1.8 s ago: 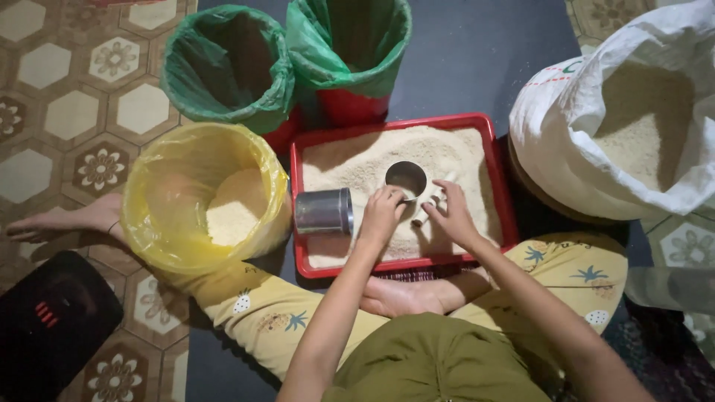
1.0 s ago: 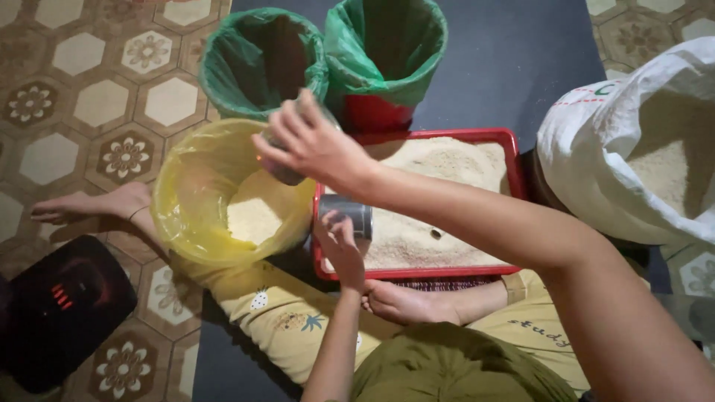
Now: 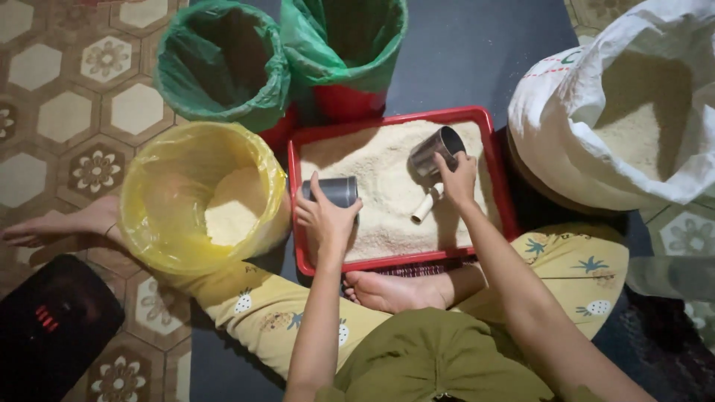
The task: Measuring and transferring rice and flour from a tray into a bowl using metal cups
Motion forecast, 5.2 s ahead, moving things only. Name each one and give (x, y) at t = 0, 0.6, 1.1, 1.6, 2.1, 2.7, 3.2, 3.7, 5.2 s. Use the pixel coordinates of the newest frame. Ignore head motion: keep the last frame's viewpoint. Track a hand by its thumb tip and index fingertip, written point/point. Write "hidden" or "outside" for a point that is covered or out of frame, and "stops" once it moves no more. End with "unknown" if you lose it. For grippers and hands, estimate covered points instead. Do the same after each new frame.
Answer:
large dark grey metal cup: (332, 193) (370, 174) (338, 196) (357, 160) (386, 140) (337, 193) (327, 206) stops
small shiny steel cup: (437, 152) (420, 171) (404, 176) (405, 178) (405, 178) (405, 178) (405, 178) (408, 175) (384, 147)
short white leveling tube: (427, 204) (427, 204) (427, 204) (427, 204) (440, 199) (402, 150) (427, 192) (431, 214) (431, 214)
left hand: (360, 203)/(315, 172) (394, 181)/(350, 154) (348, 197)/(294, 189) (384, 178)/(329, 137) (409, 174)/(406, 127) (356, 199)/(309, 176) (385, 194)/(385, 183) (405, 204)/(408, 199) (363, 209)/(318, 189)
right hand: (432, 156)/(449, 164) (430, 167)/(431, 182) (395, 197)/(402, 195) (428, 183)/(445, 171) (428, 192)/(453, 179) (409, 166)/(406, 149) (428, 201)/(418, 189) (410, 211)/(418, 147) (367, 148)/(394, 109)

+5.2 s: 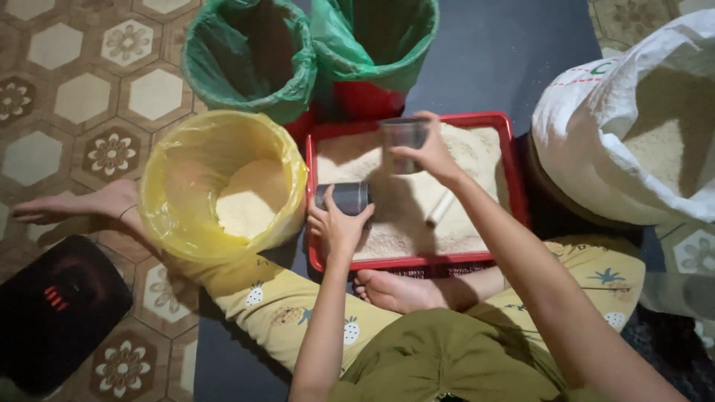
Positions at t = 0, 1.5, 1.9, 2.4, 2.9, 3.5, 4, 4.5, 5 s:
large dark grey metal cup: (343, 199) (393, 181) (367, 191) (361, 186) (412, 144) (413, 126) (343, 209) stops
small shiny steel cup: (403, 146) (444, 180) (442, 170) (431, 184) (434, 183) (434, 183) (434, 183) (431, 181) (438, 170)
short white leveling tube: (442, 207) (442, 207) (442, 207) (442, 207) (460, 194) (458, 184) (411, 162) (443, 209) (427, 217)
left hand: (376, 208)/(332, 186) (415, 180)/(372, 163) (358, 188)/(325, 190) (370, 185)/(321, 173) (430, 180)/(410, 118) (427, 168)/(437, 125) (367, 217)/(329, 192) (420, 204)/(424, 193) (425, 192)/(430, 184)
right hand: (385, 147)/(414, 110) (453, 177)/(451, 189) (428, 181)/(439, 184) (413, 200)/(426, 199) (435, 207)/(457, 192) (451, 205)/(460, 190) (428, 178)/(415, 157) (460, 214)/(447, 198) (417, 202)/(433, 141)

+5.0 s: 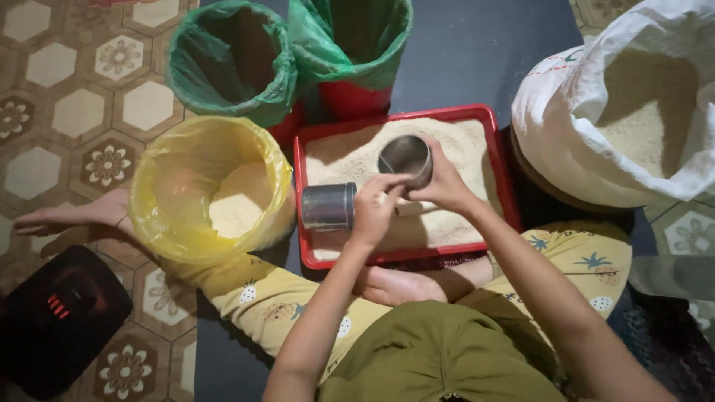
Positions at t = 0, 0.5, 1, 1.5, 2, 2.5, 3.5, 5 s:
large dark grey metal cup: (328, 207) (334, 217) (335, 214) (340, 197) (366, 174) (359, 173) (374, 144) (333, 198)
small shiny steel cup: (406, 162) (252, 150) (288, 152) (405, 174) (438, 166) (419, 143) (404, 176) (404, 176)
short white leveling tube: (418, 208) (418, 208) (418, 208) (418, 208) (418, 208) (418, 208) (423, 207) (421, 191)
left hand: (406, 186)/(410, 178) (333, 196)/(335, 189) (348, 196)/(323, 189) (371, 208)/(328, 178) (397, 179)/(353, 154) (358, 165)/(319, 166) (397, 176)/(366, 120) (390, 190)/(389, 179)
right hand: (400, 196)/(413, 135) (247, 147)/(221, 145) (310, 183)/(271, 141) (407, 197)/(417, 189) (446, 162)/(450, 176) (432, 151)/(428, 154) (435, 213)/(432, 199) (435, 191)/(430, 183)

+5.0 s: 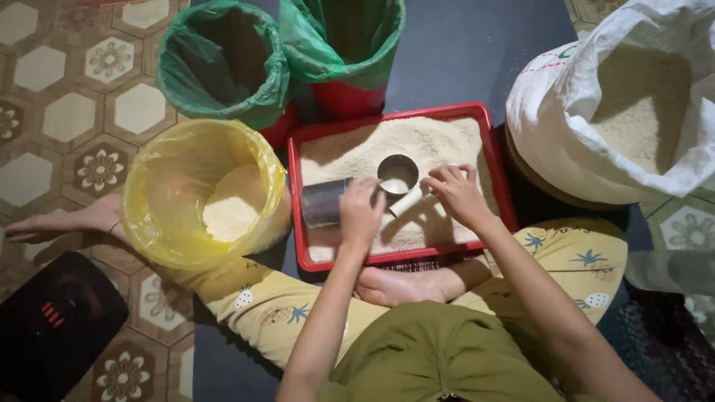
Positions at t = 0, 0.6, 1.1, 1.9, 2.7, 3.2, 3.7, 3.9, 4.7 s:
large dark grey metal cup: (325, 203) (325, 203) (331, 208) (329, 216) (335, 178) (370, 171) (341, 198) (339, 195) (381, 134)
small shiny steel cup: (398, 178) (411, 169) (269, 159) (235, 173) (425, 150) (419, 164) (403, 170) stops
left hand: (385, 193)/(384, 182) (415, 198)/(412, 191) (353, 190)/(337, 188) (350, 200)/(335, 189) (366, 187)/(326, 166) (388, 169)/(348, 160) (340, 196)/(306, 195) (344, 194)/(304, 189) (402, 165)/(394, 118)
right hand: (431, 192)/(425, 184) (406, 202)/(421, 142) (310, 163)/(242, 137) (266, 170)/(205, 174) (424, 153)/(439, 160) (434, 157)/(430, 170) (398, 189)/(411, 186) (398, 192)/(408, 185) (415, 187)/(443, 185)

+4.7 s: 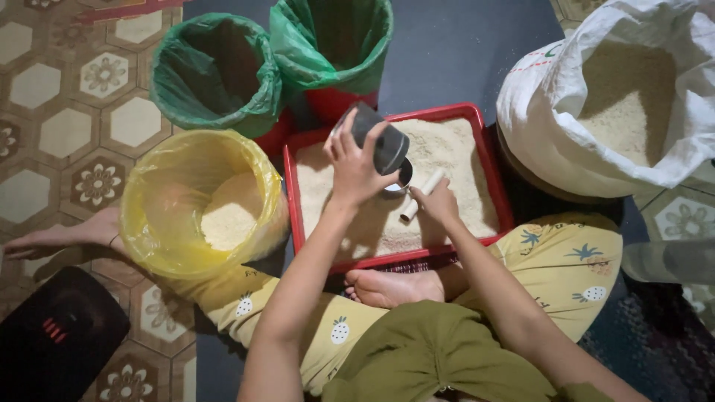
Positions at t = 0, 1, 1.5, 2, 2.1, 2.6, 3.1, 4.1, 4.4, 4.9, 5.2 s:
large dark grey metal cup: (374, 137) (331, 202) (324, 209) stops
small shiny steel cup: (398, 176) (398, 176) (394, 172) (406, 184) (396, 192) (321, 237) (113, 229) (108, 189) (241, 174) (389, 179) (442, 143)
short white leveling tube: (422, 195) (382, 173) (417, 198) stops
left hand: (397, 168)/(387, 121) (361, 207)/(325, 189) (400, 195)/(400, 190) (422, 209)/(406, 193) (419, 217)/(378, 180) (368, 253)/(304, 217) (139, 257)/(66, 193) (146, 219)/(120, 141) (252, 204)/(228, 143) (393, 208)/(366, 170) (358, 219)/(303, 191)
right hand: (410, 189)/(438, 186) (401, 174)/(387, 165) (422, 206)/(422, 185) (398, 220)/(425, 171) (388, 229)/(415, 179) (390, 249)/(395, 212) (423, 230)/(426, 230) (423, 226)/(426, 225) (422, 215)/(429, 207) (397, 192)/(406, 194) (435, 149)/(443, 155)

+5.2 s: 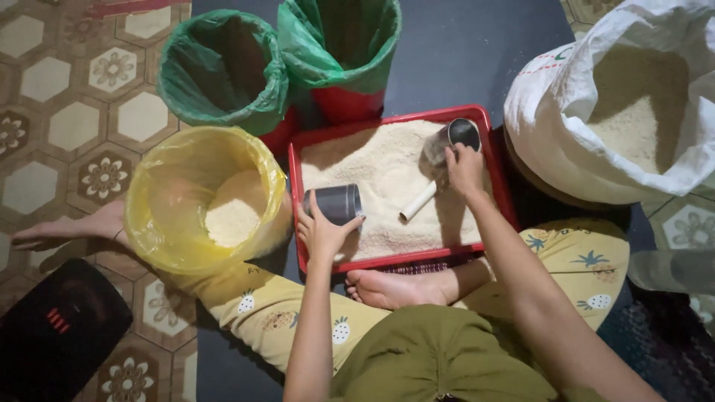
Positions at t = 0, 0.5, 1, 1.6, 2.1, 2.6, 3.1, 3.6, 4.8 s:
large dark grey metal cup: (333, 204) (358, 180) (366, 186) (340, 207) (372, 140) (381, 132) (336, 192) (335, 194) (335, 199)
small shiny steel cup: (451, 144) (417, 171) (418, 159) (405, 182) stops
short white leveling tube: (419, 201) (419, 201) (419, 201) (419, 201) (419, 201) (439, 198) (441, 185) (403, 155) (438, 204)
left hand: (365, 219)/(311, 189) (389, 187)/(343, 157) (358, 182)/(324, 181) (352, 213)/(299, 198) (402, 168)/(357, 113) (408, 163)/(378, 110) (366, 201)/(323, 177) (365, 206)/(324, 180) (387, 162)/(387, 169)
right hand: (445, 150)/(452, 156) (417, 175)/(423, 185) (426, 167)/(425, 166) (409, 207)/(407, 197) (414, 203)/(437, 180) (412, 204)/(436, 177) (438, 193)/(438, 195) (419, 176)/(421, 159) (402, 200)/(413, 158)

